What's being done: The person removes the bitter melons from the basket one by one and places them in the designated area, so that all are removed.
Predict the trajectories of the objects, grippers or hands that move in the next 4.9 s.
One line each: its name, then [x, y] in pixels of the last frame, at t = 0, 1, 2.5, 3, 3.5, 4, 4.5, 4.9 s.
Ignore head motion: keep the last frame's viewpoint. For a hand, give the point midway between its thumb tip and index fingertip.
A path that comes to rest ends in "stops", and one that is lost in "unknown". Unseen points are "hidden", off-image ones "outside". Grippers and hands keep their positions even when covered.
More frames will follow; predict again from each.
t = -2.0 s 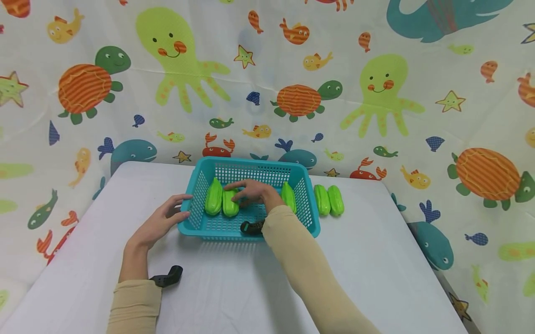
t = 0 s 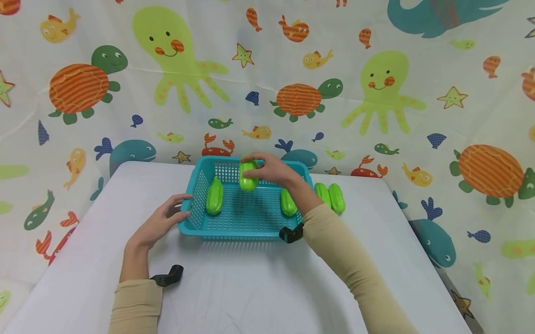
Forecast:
short green toy bitter melon: [248, 176] [357, 193] [366, 209] [361, 205] [362, 205] stops
right hand: [237, 169] [336, 185] [352, 200] [347, 197] [353, 194] [353, 173] [315, 166] [282, 160]

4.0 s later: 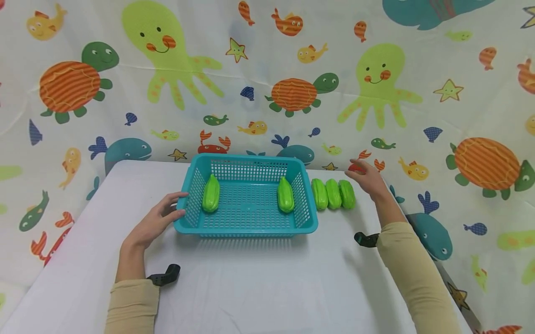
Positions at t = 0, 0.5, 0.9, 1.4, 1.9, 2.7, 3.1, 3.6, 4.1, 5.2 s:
right hand: [345, 166] [304, 156] [270, 149] [243, 152] [229, 163] [211, 169] [208, 187] [205, 191] [202, 190] [202, 186]

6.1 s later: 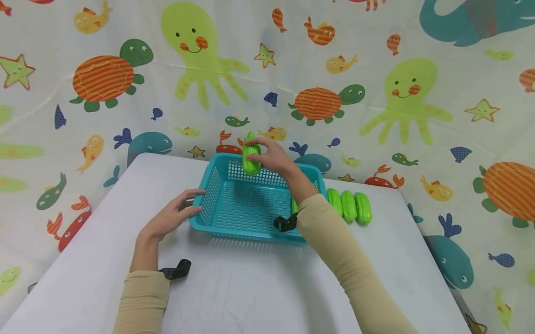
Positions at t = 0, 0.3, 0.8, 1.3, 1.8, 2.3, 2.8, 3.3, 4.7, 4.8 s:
pointed green toy bitter melon: [252, 155] [264, 158] [305, 185] [342, 216] [363, 239] [350, 253] [350, 250] [351, 249] [357, 248] [357, 248]
right hand: [241, 151] [255, 153] [300, 179] [338, 209] [357, 233] [343, 246] [342, 242] [347, 239] [335, 163] [327, 159]

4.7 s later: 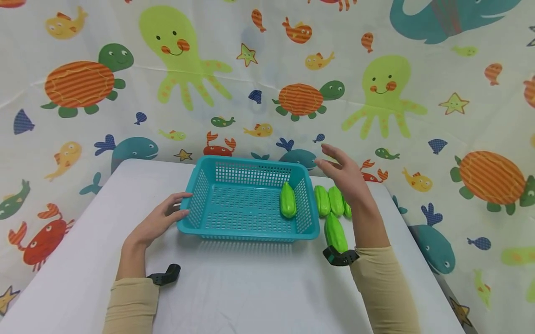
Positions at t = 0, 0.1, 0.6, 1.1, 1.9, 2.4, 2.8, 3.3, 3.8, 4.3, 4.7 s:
pointed green toy bitter melon: [288, 200] [288, 200] [288, 200] [288, 200] [283, 200] [270, 198] [264, 200] stops
right hand: [314, 153] [307, 149] [275, 151] [268, 166] [270, 181] [264, 184] [262, 187] [255, 194] stops

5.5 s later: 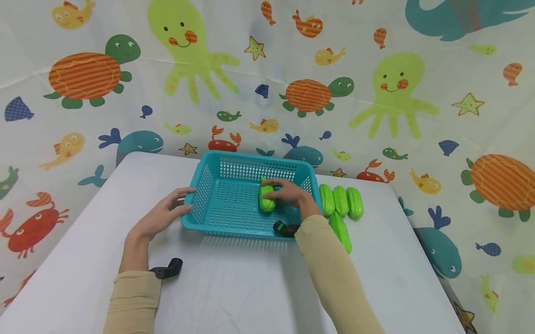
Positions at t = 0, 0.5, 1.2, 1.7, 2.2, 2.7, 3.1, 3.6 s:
pointed green toy bitter melon: [267, 195] [267, 181] [291, 167] [327, 195] [352, 225] [359, 229] [359, 236] [357, 235]
right hand: [257, 192] [259, 177] [285, 164] [323, 191] [348, 219] [356, 224] [355, 231] [352, 231]

